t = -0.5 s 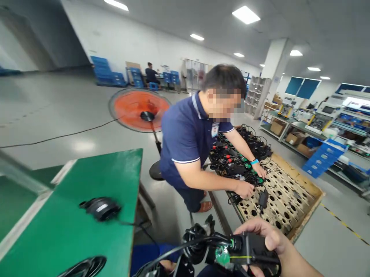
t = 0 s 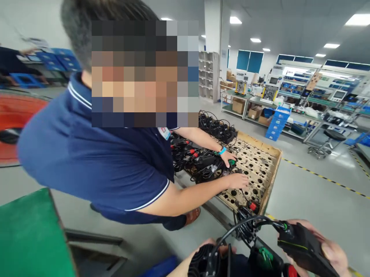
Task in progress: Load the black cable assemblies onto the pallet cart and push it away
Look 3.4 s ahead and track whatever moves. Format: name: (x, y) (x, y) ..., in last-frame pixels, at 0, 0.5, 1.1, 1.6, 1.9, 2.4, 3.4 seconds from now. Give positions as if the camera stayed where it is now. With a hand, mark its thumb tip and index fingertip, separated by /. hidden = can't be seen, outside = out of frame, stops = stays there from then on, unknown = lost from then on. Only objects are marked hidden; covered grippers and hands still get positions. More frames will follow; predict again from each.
black cable assembly with pump and red connector: (254, 242) (302, 229) (298, 143) (256, 141) (251, 146) (247, 150) (238, 163)
right hand: (319, 245)/(283, 226) (366, 230)/(327, 222) (320, 138)/(308, 138) (265, 148)/(255, 146) (259, 162)/(252, 161) (251, 132)/(244, 127) (231, 138)/(227, 135)

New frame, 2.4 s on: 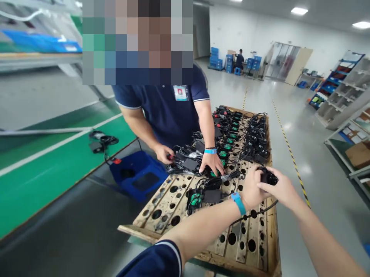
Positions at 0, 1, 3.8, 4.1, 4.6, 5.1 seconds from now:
black cable assembly with pump and red connector: (223, 191) (221, 192) (186, 204) (170, 205) (156, 207) (125, 200)
left hand: (273, 191)/(266, 174) (206, 200)/(196, 191) (178, 193)/(181, 210) (172, 199)/(172, 206) (128, 196)/(137, 196) (114, 182)/(109, 185)
right hand: (259, 182)/(264, 167) (256, 166)/(259, 160) (178, 224)/(182, 216) (160, 225)/(162, 224) (210, 199)/(215, 186) unknown

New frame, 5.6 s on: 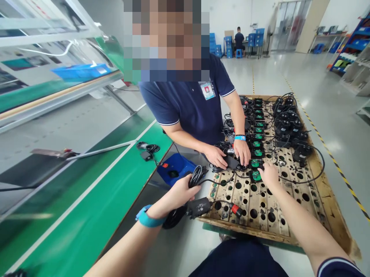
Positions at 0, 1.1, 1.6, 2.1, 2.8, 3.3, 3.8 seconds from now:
black cable assembly with pump and red connector: (202, 196) (233, 189) (240, 180) (225, 177) (225, 179) (232, 182) (235, 181)
left hand: (201, 189)/(198, 185) (225, 193)/(222, 189) (228, 177)/(230, 174) (222, 170)/(221, 170) (219, 176)/(220, 174) (221, 181)/(227, 181) (230, 183)/(238, 178)
right hand: (259, 170)/(262, 168) (239, 178)/(239, 183) (238, 196)/(245, 193) (226, 195)/(235, 192) (228, 198)/(233, 192) (242, 175)/(235, 177) (231, 197)/(251, 189)

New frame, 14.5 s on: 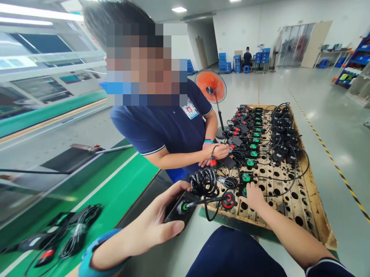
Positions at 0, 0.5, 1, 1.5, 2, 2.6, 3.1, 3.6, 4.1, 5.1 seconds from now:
black cable assembly with pump and red connector: (205, 192) (214, 186) (220, 178) (245, 189) (278, 203) (282, 203) (279, 202) (285, 208) (281, 205) (276, 211)
left hand: (188, 222)/(197, 189) (206, 202)/(207, 190) (214, 184)/(213, 177) (248, 217)/(250, 201) (261, 218)/(279, 202) (246, 203)/(251, 192) (272, 201)/(272, 201) unknown
right hand: (240, 195)/(248, 186) (228, 222)/(222, 200) (241, 203)/(237, 193) (270, 199)/(275, 191) (284, 204)/(281, 203) (296, 207)/(298, 198) (284, 197)/(279, 188) (290, 214)/(287, 195) (283, 213)/(279, 199) (294, 214)/(284, 206)

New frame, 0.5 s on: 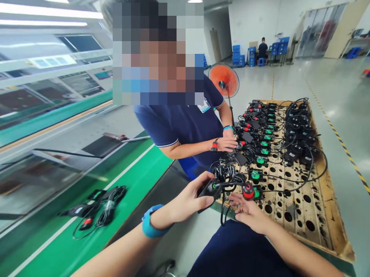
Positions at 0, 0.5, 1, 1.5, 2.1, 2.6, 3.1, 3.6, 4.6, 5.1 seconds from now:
black cable assembly with pump and red connector: (224, 181) (230, 174) (254, 187) (290, 206) (293, 205) (290, 205) (296, 211) (291, 208) (286, 212) (282, 215)
left hand: (217, 197)/(218, 185) (225, 180)/(223, 172) (256, 216)/(260, 200) (270, 219)/(291, 205) (254, 201)/(260, 190) (282, 202)/(282, 202) unknown
right hand: (237, 217)/(231, 196) (249, 200)/(246, 189) (281, 201)/(287, 193) (296, 208)/(293, 206) (309, 212)/(312, 203) (295, 200)/(290, 190) (302, 219)/(299, 198) (293, 217)/(290, 202) (305, 218)/(295, 209) (289, 215)/(288, 199)

